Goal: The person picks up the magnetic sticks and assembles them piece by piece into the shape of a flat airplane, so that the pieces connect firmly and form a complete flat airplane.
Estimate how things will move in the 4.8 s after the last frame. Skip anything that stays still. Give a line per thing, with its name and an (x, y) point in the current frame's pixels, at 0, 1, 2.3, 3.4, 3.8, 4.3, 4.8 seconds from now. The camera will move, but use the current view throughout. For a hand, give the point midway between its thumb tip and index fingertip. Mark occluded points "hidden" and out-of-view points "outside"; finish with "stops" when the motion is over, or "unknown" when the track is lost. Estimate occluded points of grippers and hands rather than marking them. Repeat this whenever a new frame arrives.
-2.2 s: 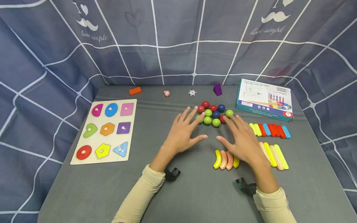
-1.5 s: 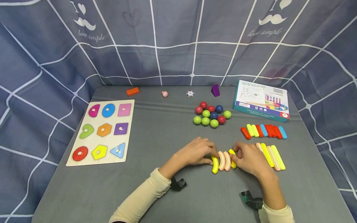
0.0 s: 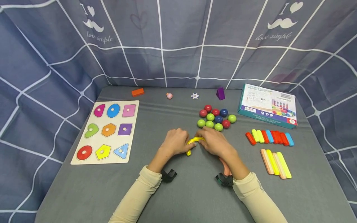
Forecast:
yellow curved magnetic stick: (189, 151) (183, 156) (186, 157) (185, 159) (184, 159) (179, 157) (179, 158)
yellow curved magnetic stick: (195, 140) (187, 138) (187, 139) (187, 140) (187, 140) (182, 139) (183, 139)
short red magnetic stick: (251, 138) (249, 135) (199, 139) (199, 139) (197, 140) (193, 139) (193, 139)
green magnetic ball: (219, 127) (219, 127) (219, 127) (219, 127) (219, 127) (218, 127) (211, 135)
right hand: (196, 141) (248, 138) (194, 141) (197, 141) (200, 138) (218, 130) (211, 138)

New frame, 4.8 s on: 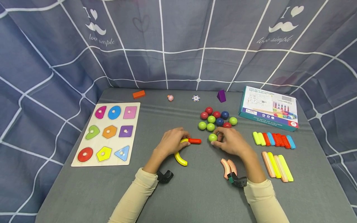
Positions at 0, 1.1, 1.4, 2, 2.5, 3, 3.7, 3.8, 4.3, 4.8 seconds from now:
yellow curved magnetic stick: (180, 160) (176, 162) (175, 163) (175, 164) (173, 166) (173, 167) (168, 169) stops
short red magnetic stick: (195, 141) (191, 144) (190, 145) (191, 145) (190, 147) (189, 148) stops
green magnetic ball: (213, 138) (201, 144) (200, 145) (201, 146) (201, 149) (200, 149) (195, 150) stops
short lime magnetic stick: (257, 138) (257, 138) (257, 138) (253, 137) (217, 136) (201, 139) (196, 140) stops
left hand: (189, 143) (190, 146) (189, 148) (192, 148) (191, 151) (191, 152) stops
right hand: (212, 141) (220, 129) (229, 127) (252, 140) (215, 132) (199, 135) (218, 128) (222, 128) (210, 130) (203, 129)

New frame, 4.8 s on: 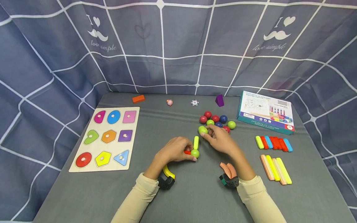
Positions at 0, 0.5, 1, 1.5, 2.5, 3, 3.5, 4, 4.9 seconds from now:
short red magnetic stick: (187, 152) (187, 153) (187, 153) (186, 152) (185, 151) (185, 151) (185, 151) (185, 152) (179, 154)
short lime magnetic stick: (259, 142) (259, 142) (259, 142) (249, 142) (227, 142) (205, 151) (203, 153) stops
green magnetic ball: (202, 130) (197, 132) (196, 134) (194, 132) stops
left hand: (192, 158) (192, 158) (192, 158) (190, 157) (190, 157) (190, 156) (190, 157) (189, 157) (191, 133)
right hand: (203, 133) (195, 133) (200, 134) (239, 134) (225, 144) (201, 155) (199, 156) (215, 145) (227, 140)

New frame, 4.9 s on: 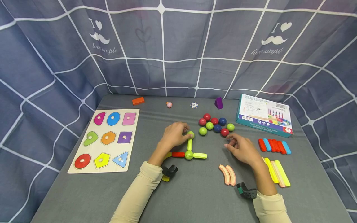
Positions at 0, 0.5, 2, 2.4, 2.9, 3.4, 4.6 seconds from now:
red magnetic ball: (224, 133) (224, 131) (209, 155) (207, 156) (209, 159) stops
peach curved magnetic stick: (231, 175) (231, 175) (231, 175) (231, 175) (231, 175) (232, 176) (193, 125)
left hand: (190, 134) (191, 136) (197, 161) (197, 160) (197, 146) (188, 136) (187, 138)
right hand: (226, 142) (223, 133) (207, 159) (206, 160) (226, 165) (232, 174) (195, 125)

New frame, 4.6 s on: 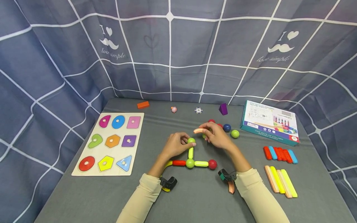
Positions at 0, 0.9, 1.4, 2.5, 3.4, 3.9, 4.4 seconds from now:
green magnetic ball: (190, 164) (190, 164) (190, 164) (190, 164) (190, 164) (195, 171) (194, 171)
green magnetic ball: (191, 142) (192, 142) (193, 144) (195, 145) (195, 145) (192, 149) (193, 149)
peach curved magnetic stick: (200, 131) (197, 131) (197, 132) (201, 134) (200, 134) (198, 137) (199, 138)
right hand: (200, 130) (198, 131) (198, 132) (205, 133) (208, 136) (206, 139) (207, 141)

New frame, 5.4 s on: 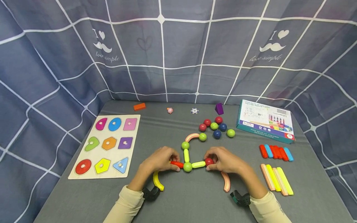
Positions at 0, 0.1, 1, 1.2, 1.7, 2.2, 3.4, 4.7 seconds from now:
yellow curved magnetic stick: (157, 182) (156, 181) (151, 179) (152, 181) stops
short red magnetic stick: (177, 164) (176, 162) (169, 157) hidden hidden hidden (168, 159) (168, 159)
green magnetic ball: (187, 167) (186, 165) (178, 158) stops
short lime magnetic stick: (186, 155) (185, 153) (179, 147) stops
short lime magnetic stick: (199, 165) (197, 163) (189, 157) stops
green magnetic ball: (185, 146) (184, 143) (180, 138) stops
red magnetic ball: (209, 162) (207, 160) (200, 156) stops
peach curved magnetic stick: (192, 136) (191, 135) (187, 130) (188, 131) (188, 131) (188, 131) (192, 131) (191, 130)
long peach magnetic stick: (268, 177) (268, 177) (268, 177) (268, 177) (263, 170) (229, 154) (202, 143) (199, 145)
left hand: (176, 169) (175, 167) (172, 159) (179, 156) (189, 161) (189, 162) (193, 136) (192, 132)
right hand: (205, 167) (203, 164) (228, 152) (254, 160) (263, 175) (228, 151) (201, 142) (198, 144)

